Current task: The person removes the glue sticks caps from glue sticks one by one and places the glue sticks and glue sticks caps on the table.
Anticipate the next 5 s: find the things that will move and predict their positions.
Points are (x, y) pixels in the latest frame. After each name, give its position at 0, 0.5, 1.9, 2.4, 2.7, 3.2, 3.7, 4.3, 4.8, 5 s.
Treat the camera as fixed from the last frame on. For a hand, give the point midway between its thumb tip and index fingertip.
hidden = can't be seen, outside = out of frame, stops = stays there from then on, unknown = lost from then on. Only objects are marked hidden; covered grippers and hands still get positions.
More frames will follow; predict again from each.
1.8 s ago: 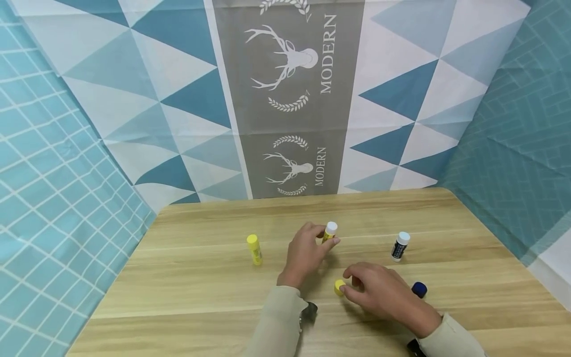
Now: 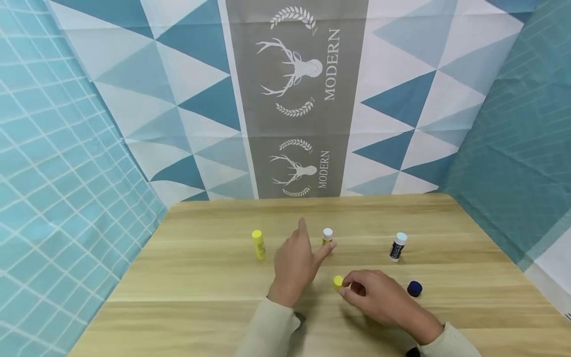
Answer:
yellow glue stick: (260, 250) (260, 250) (260, 250) (259, 247) (262, 243) (258, 238) (264, 242) (265, 242) hidden hidden
yellow glue stick cap: (257, 236) (257, 236) (257, 236) (258, 237) (261, 233) (261, 227) (269, 234) (271, 238) (266, 244) (265, 244)
left hand: (313, 234) (262, 246) (252, 255) (259, 254) (260, 251) (259, 244) (264, 248) (264, 251) (259, 255) (259, 253)
right hand: (335, 293) (330, 298) (331, 304) (328, 305) (323, 303) (300, 270) (272, 250) (266, 248) (263, 253) (262, 253)

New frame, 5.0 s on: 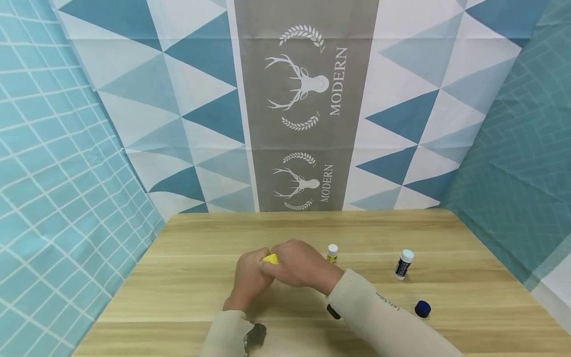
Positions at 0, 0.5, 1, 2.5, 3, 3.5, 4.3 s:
yellow glue stick cap: (271, 259) (272, 260) (271, 263) (270, 260) (271, 260) (281, 245) (286, 250)
left hand: (264, 268) (263, 268) (263, 271) (261, 263) (257, 265) (246, 258) (247, 256)

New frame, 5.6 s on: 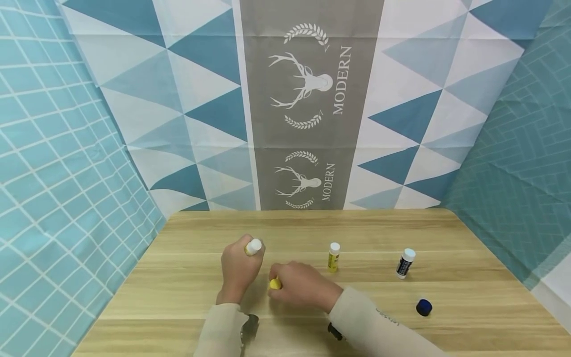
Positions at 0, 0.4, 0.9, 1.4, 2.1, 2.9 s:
yellow glue stick: (252, 249) (253, 249) (254, 249) (255, 249) (259, 245) (265, 252)
yellow glue stick cap: (275, 284) (272, 290) (272, 296) stops
left hand: (250, 251) (251, 252) (252, 253) (254, 252) (257, 246) (263, 252)
right hand: (266, 291) (265, 298) (265, 308) (263, 306) (269, 292) (270, 297)

